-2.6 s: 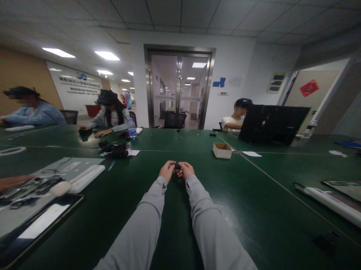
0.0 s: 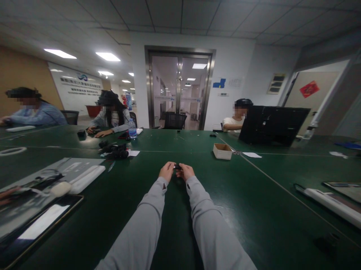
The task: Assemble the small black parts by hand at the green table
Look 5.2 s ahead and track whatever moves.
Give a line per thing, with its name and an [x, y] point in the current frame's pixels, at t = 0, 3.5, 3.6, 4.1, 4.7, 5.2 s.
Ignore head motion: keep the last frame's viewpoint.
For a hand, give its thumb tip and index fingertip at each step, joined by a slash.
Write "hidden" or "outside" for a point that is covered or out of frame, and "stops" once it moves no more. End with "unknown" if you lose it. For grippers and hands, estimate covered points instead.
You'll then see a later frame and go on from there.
right hand: [179, 163]/[179, 166] [174, 171]/[175, 168] [174, 171]/[175, 169] [174, 171]/[174, 169] [174, 169]/[174, 167] [175, 168]/[175, 166]

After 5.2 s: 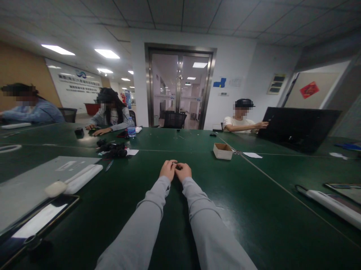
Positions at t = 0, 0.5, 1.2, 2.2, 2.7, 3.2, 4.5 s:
left hand: [175, 164]/[177, 162] [173, 164]/[173, 162] [171, 162]/[172, 166] [174, 164]/[173, 160] [173, 163]/[171, 165] [173, 163]/[171, 169] [171, 164]/[173, 164]
right hand: [174, 167]/[175, 165] [175, 166]/[175, 163] [175, 165]/[177, 163] [178, 161]/[179, 165] [177, 162]/[178, 165] stops

